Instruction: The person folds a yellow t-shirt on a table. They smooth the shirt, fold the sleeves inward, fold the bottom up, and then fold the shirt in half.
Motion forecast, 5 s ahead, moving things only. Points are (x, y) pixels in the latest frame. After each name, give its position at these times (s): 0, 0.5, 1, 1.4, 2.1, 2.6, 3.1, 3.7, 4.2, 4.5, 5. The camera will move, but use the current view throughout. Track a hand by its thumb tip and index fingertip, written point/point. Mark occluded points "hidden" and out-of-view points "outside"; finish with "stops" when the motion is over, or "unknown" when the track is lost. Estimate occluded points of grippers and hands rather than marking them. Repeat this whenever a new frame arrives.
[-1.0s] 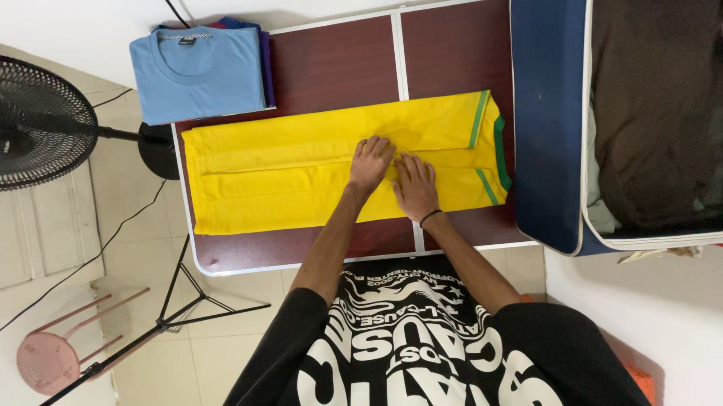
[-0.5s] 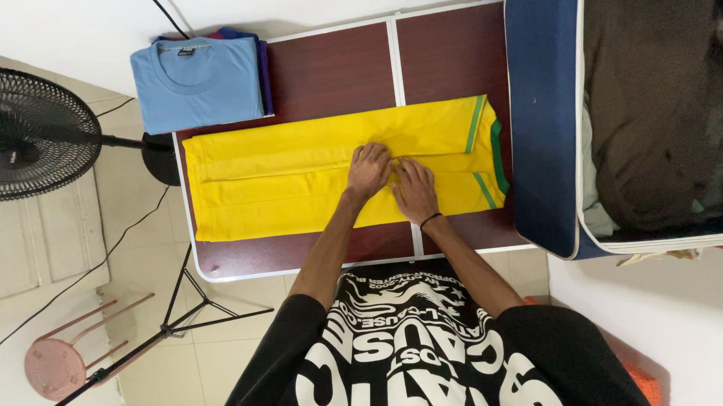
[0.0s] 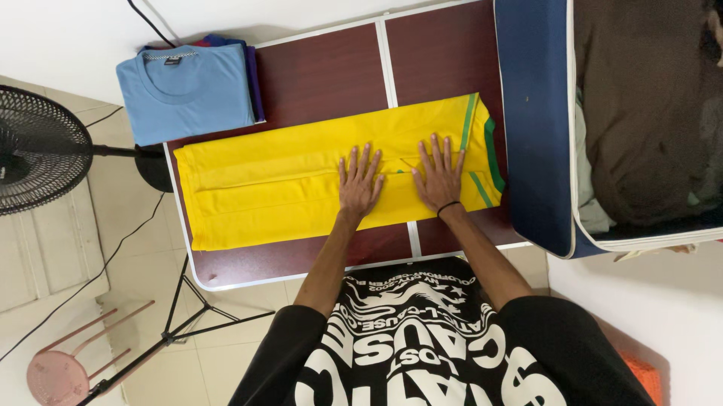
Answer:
left hand: (381, 176)/(378, 152) (383, 178)/(378, 153) (380, 184)/(378, 179) (360, 197)/(353, 173) (276, 216)/(256, 198) (273, 215)/(256, 197) (328, 182)/(327, 169) (327, 178)/(325, 169) (365, 155)/(366, 135) (364, 148)/(359, 121) (347, 146)/(337, 120)
right hand: (414, 171)/(422, 143) (450, 163)/(462, 138) (447, 181)/(448, 175) (442, 183)/(453, 157) (467, 186)/(486, 163) (395, 196)/(397, 177) (428, 156)/(427, 145) (432, 157)/(435, 150) (412, 131)/(418, 104) (433, 121)/(450, 95) (382, 132)/(388, 105)

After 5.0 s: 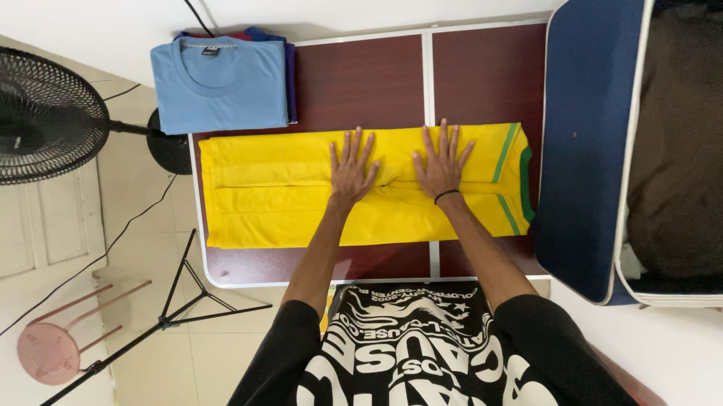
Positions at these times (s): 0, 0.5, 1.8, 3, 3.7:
yellow t-shirt with green trim: (365, 186) (374, 184) (368, 181) (379, 190) (368, 192)
left hand: (377, 161)/(370, 134) (269, 160)/(253, 139) (270, 184)/(259, 159) (255, 220)/(239, 201) (395, 200)/(397, 174)
right hand: (415, 153)/(425, 126) (432, 151)/(437, 123) (376, 180)/(385, 153) (463, 186)/(484, 163) (394, 201)/(399, 176)

